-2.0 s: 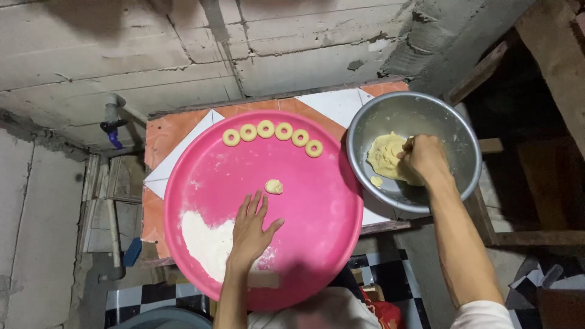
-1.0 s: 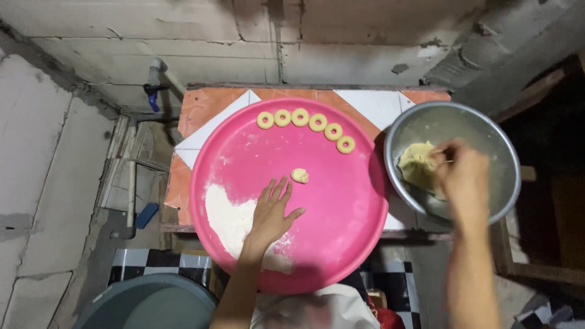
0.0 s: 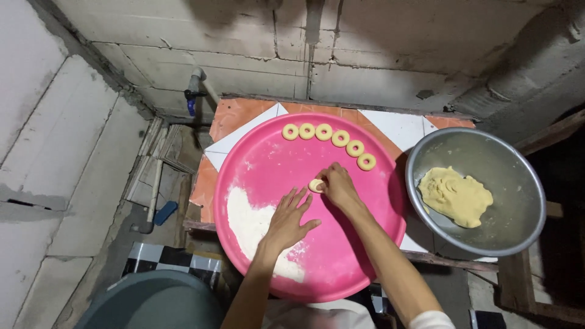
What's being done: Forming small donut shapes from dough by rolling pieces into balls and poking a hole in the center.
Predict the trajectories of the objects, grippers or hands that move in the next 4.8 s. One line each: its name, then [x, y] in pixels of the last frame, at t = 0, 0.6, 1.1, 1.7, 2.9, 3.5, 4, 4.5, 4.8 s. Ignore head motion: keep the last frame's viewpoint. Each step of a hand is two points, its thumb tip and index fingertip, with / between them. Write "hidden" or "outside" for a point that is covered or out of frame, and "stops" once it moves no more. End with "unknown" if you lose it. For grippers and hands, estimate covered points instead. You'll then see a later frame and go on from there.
small yellow dough piece: [316, 186] [318, 188] [319, 191] [317, 191] [328, 194] [325, 192] [321, 192] [318, 192] [316, 188]
right hand: [318, 189]/[319, 182] [320, 204]/[320, 204] [317, 193]/[321, 200] [321, 195]/[321, 188] [332, 210]/[330, 207] [329, 192]/[328, 197] [326, 190]/[320, 187] [327, 199]/[323, 198] [320, 186]/[317, 183]

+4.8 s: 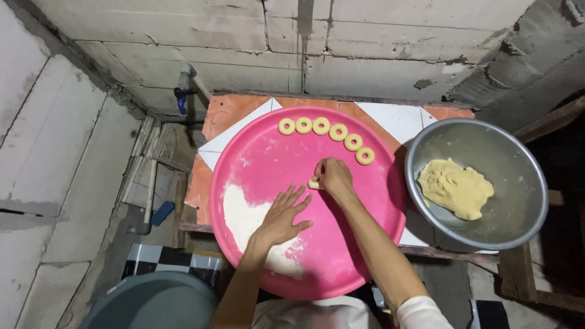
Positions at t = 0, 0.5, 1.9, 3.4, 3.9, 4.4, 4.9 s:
right hand: [318, 182]/[315, 179] [324, 201]/[322, 201] [325, 191]/[323, 182] [317, 190]/[320, 179] [312, 187]/[318, 177] [320, 192]/[321, 192] [317, 182]/[317, 177]

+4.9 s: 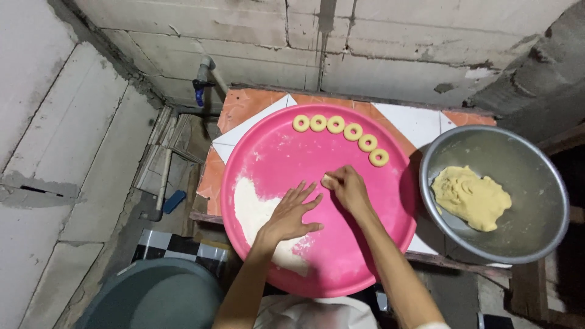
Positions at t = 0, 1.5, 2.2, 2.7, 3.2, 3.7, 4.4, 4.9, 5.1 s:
right hand: [326, 182]/[326, 176] [331, 189]/[336, 180] [335, 175]/[334, 179] [328, 177]/[322, 174] [329, 189]/[337, 186] [337, 186]/[333, 179] [332, 186]/[334, 184] [330, 204]/[337, 198] [336, 189]/[337, 190]

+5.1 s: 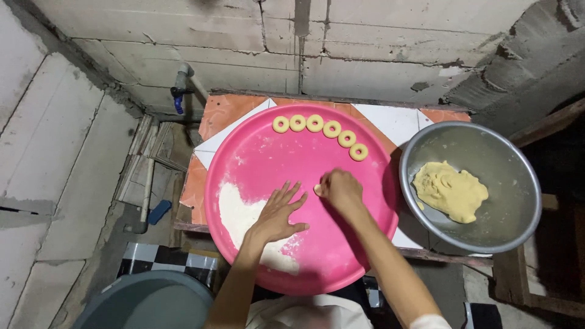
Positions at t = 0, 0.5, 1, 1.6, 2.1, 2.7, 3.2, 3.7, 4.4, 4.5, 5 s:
right hand: [321, 192]/[323, 193] [319, 198]/[321, 196] [326, 187]/[317, 181] [323, 182]/[318, 180] [324, 193]/[324, 192] [320, 199]/[321, 197] [315, 189]/[319, 181] [314, 194]/[315, 184] [321, 199]/[321, 195] [316, 191]/[320, 188] [319, 195]/[322, 190]

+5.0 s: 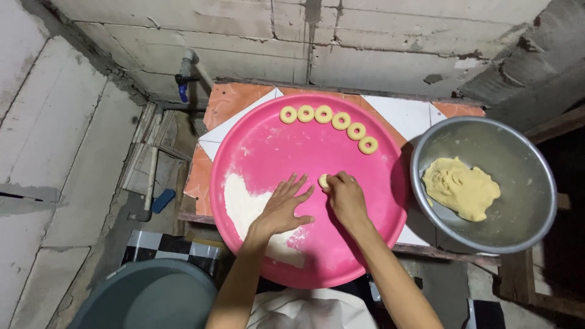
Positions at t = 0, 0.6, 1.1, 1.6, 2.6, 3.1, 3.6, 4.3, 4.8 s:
left hand: [315, 222]/[315, 188] [224, 167]/[258, 142] [274, 157]/[301, 135] [329, 179]/[333, 160] [210, 166]/[203, 159] [219, 175]/[212, 154] [222, 175]/[212, 153] [223, 176]/[216, 154] [224, 175]/[218, 154]
right hand: [324, 188]/[327, 183] [316, 180]/[321, 174] [324, 180]/[314, 164] [328, 186]/[340, 155] [289, 200]/[299, 171] [290, 198]/[294, 170] [294, 190]/[302, 162] [270, 182]/[277, 155] [272, 196]/[275, 165]

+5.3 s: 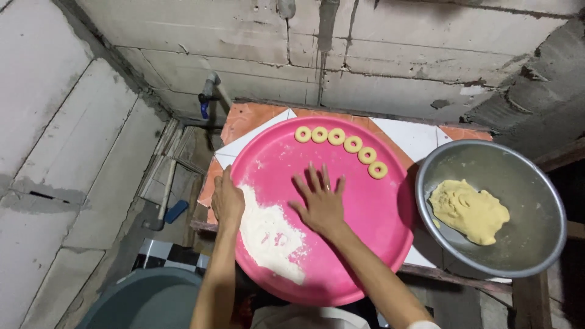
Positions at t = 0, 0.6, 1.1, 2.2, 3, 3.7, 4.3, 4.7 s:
left hand: [231, 188]/[229, 169] [378, 212]/[372, 179] [381, 225]/[376, 185] [363, 196]/[346, 161] [391, 234]/[378, 191] [351, 186]/[332, 153] [352, 186]/[330, 153] [372, 206]/[355, 166]
right hand: [288, 201]/[294, 175] [401, 239]/[408, 240] [396, 232]/[396, 234] [400, 232]/[401, 249] [396, 231]/[392, 228] [394, 231]/[401, 225] stops

